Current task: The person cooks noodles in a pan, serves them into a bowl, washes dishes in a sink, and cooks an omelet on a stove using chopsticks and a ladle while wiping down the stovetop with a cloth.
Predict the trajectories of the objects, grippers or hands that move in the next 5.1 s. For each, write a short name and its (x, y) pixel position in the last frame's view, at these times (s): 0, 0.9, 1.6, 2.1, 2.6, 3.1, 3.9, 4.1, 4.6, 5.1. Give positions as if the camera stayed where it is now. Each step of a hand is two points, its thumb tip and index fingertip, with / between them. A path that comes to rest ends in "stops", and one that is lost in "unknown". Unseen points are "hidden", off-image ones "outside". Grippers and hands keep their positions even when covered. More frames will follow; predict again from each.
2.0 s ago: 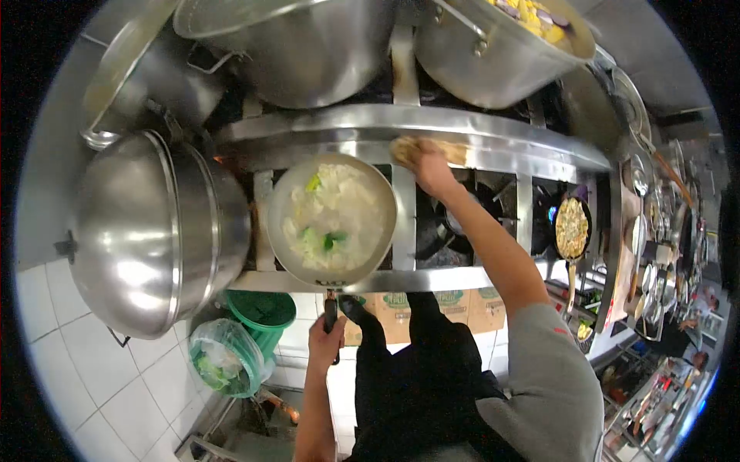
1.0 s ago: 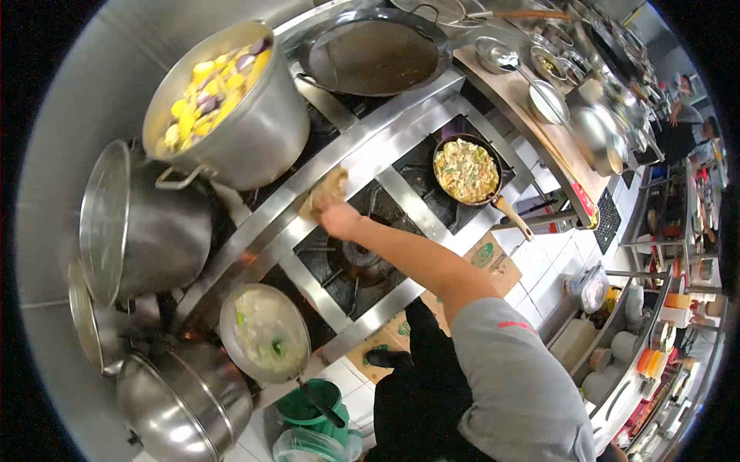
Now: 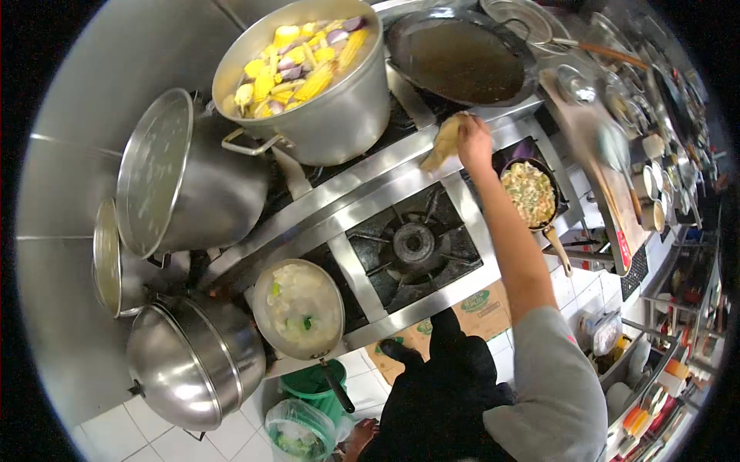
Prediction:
tan cleaning cloth: (445, 141) (452, 172) (479, 274) (545, 241) (550, 150) (570, 197) (607, 232) stops
small black frying pan with wooden handle: (528, 194) (528, 194) (528, 194) (528, 194) (528, 194) (528, 194) (528, 194) (541, 202) (519, 195) (579, 175)
vegetable omelet: (527, 193) (527, 193) (527, 193) (527, 193) (527, 193) (527, 193) (527, 193) (540, 200) (518, 193) (578, 172)
left hand: (375, 422)/(377, 420) (385, 413)/(388, 413) (371, 428)/(373, 427) (423, 395)/(419, 396) (469, 370)/(465, 373) (472, 374)/(468, 375) (453, 407)/(450, 406) (479, 400)/(477, 399) (512, 393)/(507, 393) (477, 378)/(474, 379)
right hand: (460, 135)/(459, 123) (436, 190)/(437, 176) (462, 308)/(458, 299) (544, 268)/(547, 251) (556, 161)/(552, 154) (580, 211)/(577, 206) (579, 246)/(577, 243) (562, 258)/(559, 266) (550, 246)/(551, 243) (621, 230)/(620, 236)

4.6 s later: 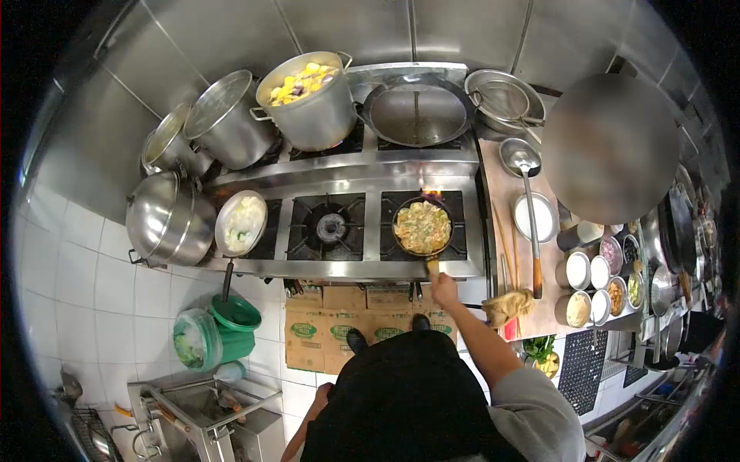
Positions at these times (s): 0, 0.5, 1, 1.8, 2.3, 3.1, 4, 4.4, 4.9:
small black frying pan with wooden handle: (422, 228) (431, 197) outside (420, 229) (425, 223) stops
vegetable omelet: (422, 226) (430, 194) outside (420, 228) (426, 222) stops
long wooden chopstick: (502, 246) (502, 246) (502, 246) (502, 246) (502, 246) (535, 221) (403, 210) (358, 233) (349, 230)
long wooden chopstick: (513, 248) (513, 248) (513, 248) (513, 248) (513, 248) (537, 222) (472, 202) (457, 238) (458, 247)
left hand: (338, 388)/(336, 388) (323, 360)/(323, 362) (316, 336)/(315, 341) (299, 356)/(296, 357) (342, 354)/(343, 358) (503, 275)/(502, 271) (401, 263)/(401, 267) (355, 238)/(353, 236) (340, 234)/(339, 236)
right hand: (428, 278)/(437, 281) (448, 248)/(454, 259) (473, 54)/(473, 81) (422, 279)/(427, 290) (489, 270)/(491, 267) (532, 252)/(530, 250) (468, 234)/(465, 236) (464, 245)/(465, 247) (457, 244)/(458, 248)

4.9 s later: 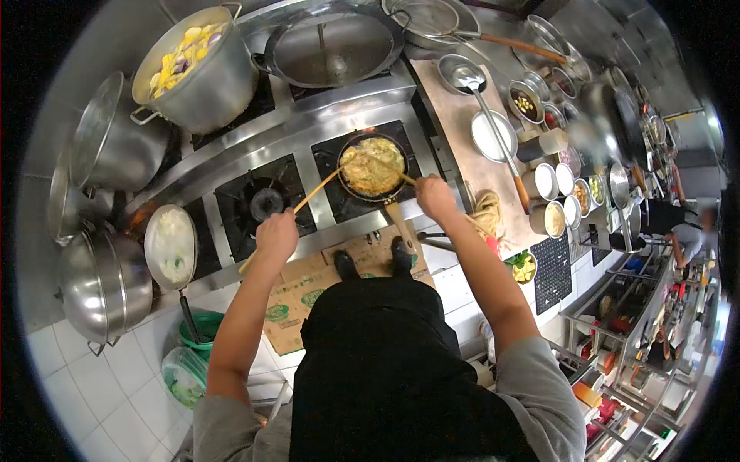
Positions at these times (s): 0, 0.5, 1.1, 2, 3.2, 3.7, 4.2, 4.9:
long wooden chopstick: (296, 209) (289, 215) (308, 220) (299, 199) (325, 217) (286, 214) (277, 195) (281, 192)
long wooden chopstick: (423, 187) (434, 198) (464, 188) (452, 208) (468, 163) (465, 181) (426, 181) (425, 173)
left hand: (290, 219)/(288, 221) (285, 224)/(284, 225) (305, 223)/(301, 225) (297, 203)/(295, 203) (314, 223)/(315, 220) (284, 221)/(282, 224) (272, 201)/(269, 203) (278, 197)/(275, 198)
right hand: (423, 186)/(424, 189) (434, 202)/(436, 205) (454, 182)/(459, 186) (446, 204)/(447, 208) (459, 163)/(462, 163) (454, 180)/(456, 180) (423, 180)/(423, 180) (418, 170)/(421, 172)

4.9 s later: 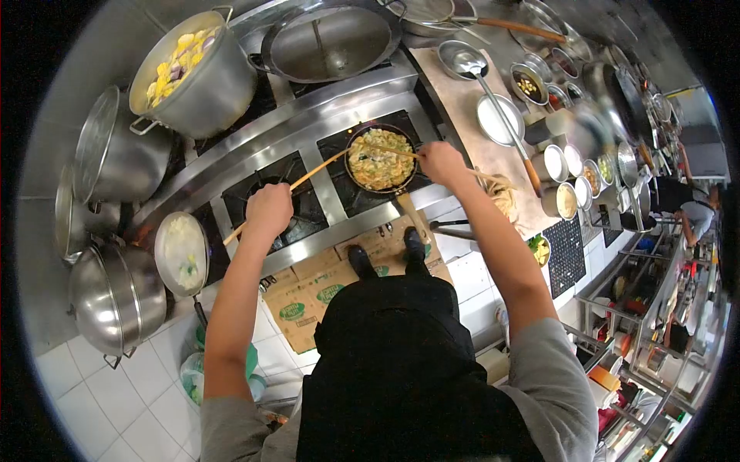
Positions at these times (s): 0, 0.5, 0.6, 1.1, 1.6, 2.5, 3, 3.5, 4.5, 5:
long wooden chopstick: (289, 189) (295, 192) (295, 194) (303, 195) (312, 208) (301, 191) (398, 153) (279, 318) (311, 365) (288, 361)
long wooden chopstick: (434, 161) (449, 171) (447, 174) (440, 203) (457, 202) (460, 196) (408, 101) (283, 302) (320, 354) (295, 353)
long steel ladle with wooden grip: (504, 121) (504, 121) (504, 121) (504, 121) (504, 121) (504, 121) (504, 121) (501, 113) (413, 69) (451, 167)
left hand: (287, 195)/(283, 196) (290, 199)/(287, 204) (291, 199)/(288, 203) (303, 201)/(299, 206) (309, 211)/(305, 212) (297, 200)/(293, 200) (393, 162)/(401, 167) (304, 337)/(312, 340) (335, 378)/(342, 378) (299, 374)/(307, 380)
right hand: (427, 158)/(430, 160) (436, 165)/(438, 168) (429, 166)/(430, 167) (437, 196)/(438, 199) (448, 200)/(448, 202) (461, 195)/(461, 196) (427, 129)/(423, 122) (527, 169)/(530, 153) (445, 104)/(438, 110) (482, 218)/(470, 222)

